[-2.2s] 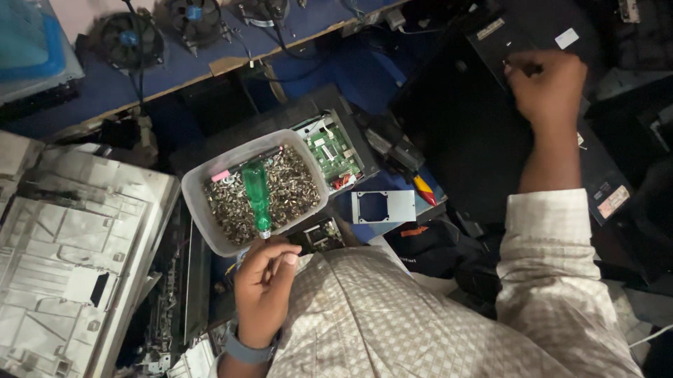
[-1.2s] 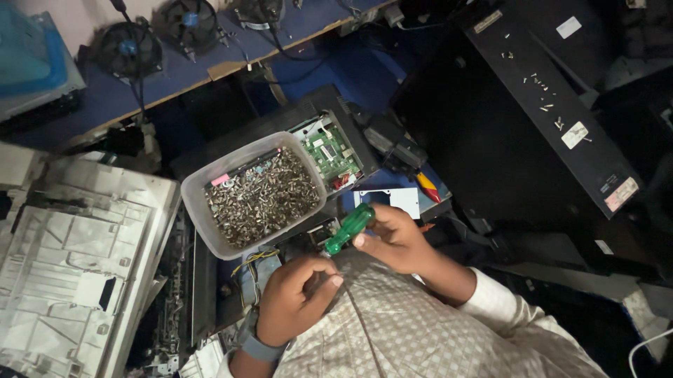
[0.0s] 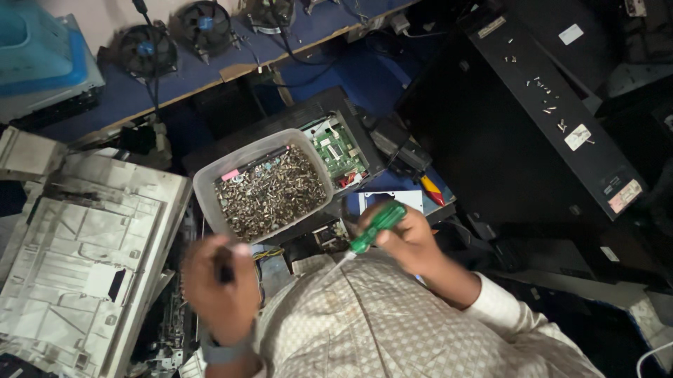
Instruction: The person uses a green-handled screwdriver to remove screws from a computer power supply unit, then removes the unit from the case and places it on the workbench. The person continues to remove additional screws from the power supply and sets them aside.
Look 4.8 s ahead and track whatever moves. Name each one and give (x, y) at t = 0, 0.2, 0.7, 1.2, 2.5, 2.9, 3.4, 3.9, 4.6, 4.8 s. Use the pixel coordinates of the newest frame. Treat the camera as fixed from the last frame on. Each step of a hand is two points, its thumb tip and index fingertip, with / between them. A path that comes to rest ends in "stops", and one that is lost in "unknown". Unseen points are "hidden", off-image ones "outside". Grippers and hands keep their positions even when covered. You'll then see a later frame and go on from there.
green-handled screwdriver: (362, 244) (363, 238) (362, 231) (356, 220) (382, 205) (360, 239) (369, 241) (312, 234) (296, 278) (300, 286)
clear plastic tub of screws: (264, 187) (263, 188) (262, 190) (86, 242) (47, 296) stops
grey metal power supply cover with fan cutout: (392, 202) (392, 202) (392, 202) (392, 202) (392, 202) (392, 202) (392, 202) (392, 202) (380, 196) (377, 197)
left hand: (250, 245)/(232, 233) (235, 229)/(205, 218) (223, 234)/(214, 225) (83, 312)/(74, 321) (131, 343)/(113, 355) (347, 263)/(331, 240) (362, 252)/(360, 235) (317, 245)/(307, 238) (310, 284)/(301, 282) (312, 284)/(307, 290)
right hand: (378, 235)/(366, 228) (381, 230)/(370, 223) (375, 227)/(369, 217) (375, 209)/(368, 199) (398, 198)/(394, 178) (375, 243)/(372, 220) (380, 247)/(377, 229) (401, 213)/(397, 203) (393, 213)/(391, 179) (392, 218)/(387, 177)

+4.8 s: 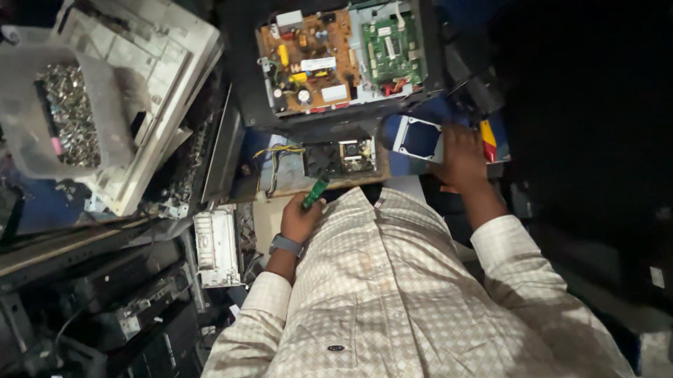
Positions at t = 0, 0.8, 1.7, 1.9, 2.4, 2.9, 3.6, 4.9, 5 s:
green-handled screwdriver: (310, 200) (285, 183) (277, 179) (280, 172) (261, 150) (258, 157) stops
grey metal power supply cover with fan cutout: (425, 141) (384, 170) (347, 163) (348, 163) (354, 165) (393, 160) (409, 159) (387, 202) (380, 204)
power supply unit with fan and yellow wires: (322, 161) (322, 161) (322, 161) (322, 161) (322, 161) (336, 163) (345, 162) (338, 205) (337, 207)
left hand: (323, 202)/(316, 205) (296, 189)/(291, 178) (293, 186)/(286, 179) (296, 174)/(288, 170) (281, 156)/(267, 154) (319, 190)/(302, 149) (323, 184)/(309, 150) (240, 206)/(297, 142) (242, 205)/(298, 141)
right hand: (430, 168)/(446, 123) (390, 197)/(393, 150) (348, 188)/(342, 145) (350, 188)/(343, 145) (357, 190)/(351, 145) (377, 193)/(393, 146) (396, 193)/(418, 150) (361, 245)/(370, 169) (355, 253)/(369, 171)

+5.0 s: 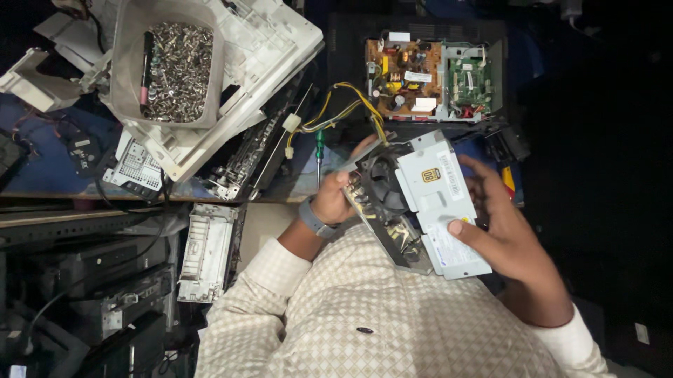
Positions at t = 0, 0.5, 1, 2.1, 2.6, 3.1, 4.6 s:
grey metal power supply cover with fan cutout: (442, 205) (428, 203) (421, 195) (424, 193) (422, 194) (418, 192) (415, 198)
left hand: (342, 170)/(383, 134) (361, 164)/(395, 137) (361, 157)/(388, 138) (353, 153)/(383, 133) (329, 143)/(385, 127) (340, 138)/(385, 127) (355, 157)/(381, 132)
right hand: (448, 225)/(461, 162) (437, 227)/(460, 155) (433, 215)/(452, 153) (434, 213)/(445, 160) (432, 214)/(442, 161) (426, 213)/(438, 158) (424, 226)/(438, 163)

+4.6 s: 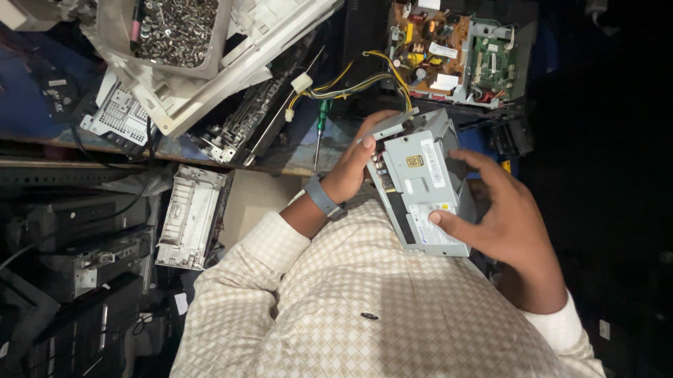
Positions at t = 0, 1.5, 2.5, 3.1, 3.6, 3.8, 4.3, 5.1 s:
grey metal power supply cover with fan cutout: (428, 187) (431, 184) (366, 185) (361, 181) (360, 184) (358, 185) (397, 177) (401, 184)
power supply unit with fan and yellow wires: (403, 187) (408, 185) (362, 182) (355, 178) (355, 180) (353, 180) (391, 176) (396, 181)
left hand: (370, 137)/(398, 114) (372, 140)/(396, 102) (366, 153)/(408, 161) (352, 143)/(404, 152) (350, 131)/(408, 142) (327, 129)/(391, 134) (358, 164)/(364, 119) (349, 141)/(373, 115)
right hand: (434, 217)/(456, 154) (435, 213)/(474, 138) (428, 148)/(425, 108) (393, 250)/(407, 184) (385, 265)/(391, 190) (398, 259)/(396, 189) (400, 238)/(439, 147) (411, 181)/(431, 129)

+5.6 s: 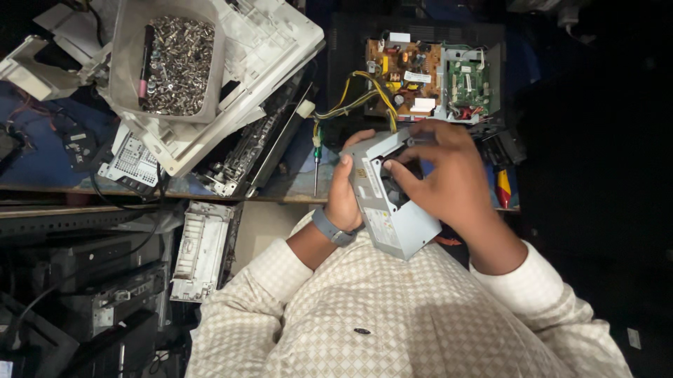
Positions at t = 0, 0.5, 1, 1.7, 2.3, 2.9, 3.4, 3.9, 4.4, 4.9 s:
grey metal power supply cover with fan cutout: (393, 196) (394, 195) (394, 195) (398, 191) (403, 187) (401, 188) (357, 173) (352, 189) (388, 187) (386, 217)
power supply unit with fan and yellow wires: (388, 194) (389, 193) (389, 193) (392, 191) (398, 188) (398, 188) (353, 170) (348, 187) (384, 186) (382, 218)
left hand: (344, 154)/(370, 132) (357, 155)/(374, 133) (362, 157)/(373, 133) (350, 147)/(378, 127) (372, 157)/(383, 130) (375, 165)/(378, 125) (321, 160)/(369, 143) (302, 155)/(369, 151) (344, 189)/(359, 141) (361, 214)/(395, 194)
right hand: (394, 169)/(402, 158) (398, 159)/(405, 157) (398, 162)/(406, 155) (396, 201)/(420, 133) (405, 193)/(427, 130) (393, 195)/(425, 131) (395, 212)/(405, 158) (382, 224)/(389, 177) (385, 243)/(408, 168) (431, 223)/(395, 195)

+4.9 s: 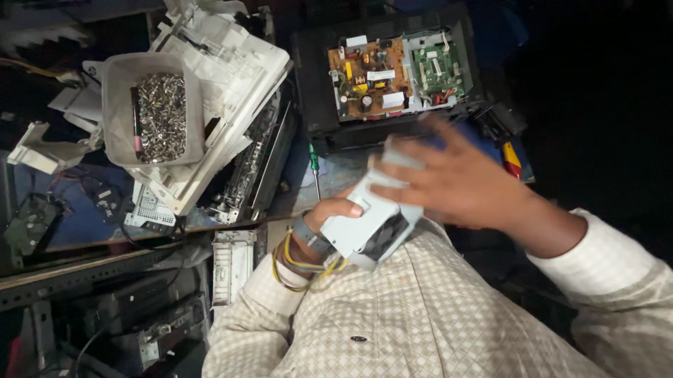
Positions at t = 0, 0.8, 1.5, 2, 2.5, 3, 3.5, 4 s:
grey metal power supply cover with fan cutout: (376, 207) (392, 181) (398, 181) (399, 183) (405, 185) (404, 186) (411, 184) (401, 184)
power supply unit with fan and yellow wires: (373, 209) (387, 183) (392, 182) (393, 184) (396, 186) (396, 187) (403, 186) (395, 184)
left hand: (352, 209)/(388, 181) (374, 184)/(352, 134) (378, 185)/(354, 141) (376, 186)/(353, 153) (395, 191)/(358, 161) (389, 191)/(356, 160) (393, 216)/(376, 147) (384, 216)/(367, 147)
right hand: (423, 205)/(373, 184) (395, 186)/(405, 129) (394, 169)/(406, 140) (392, 176)/(408, 131) (398, 174)/(415, 135) (389, 156)/(397, 125) (398, 153)/(410, 128) (387, 205)/(400, 138)

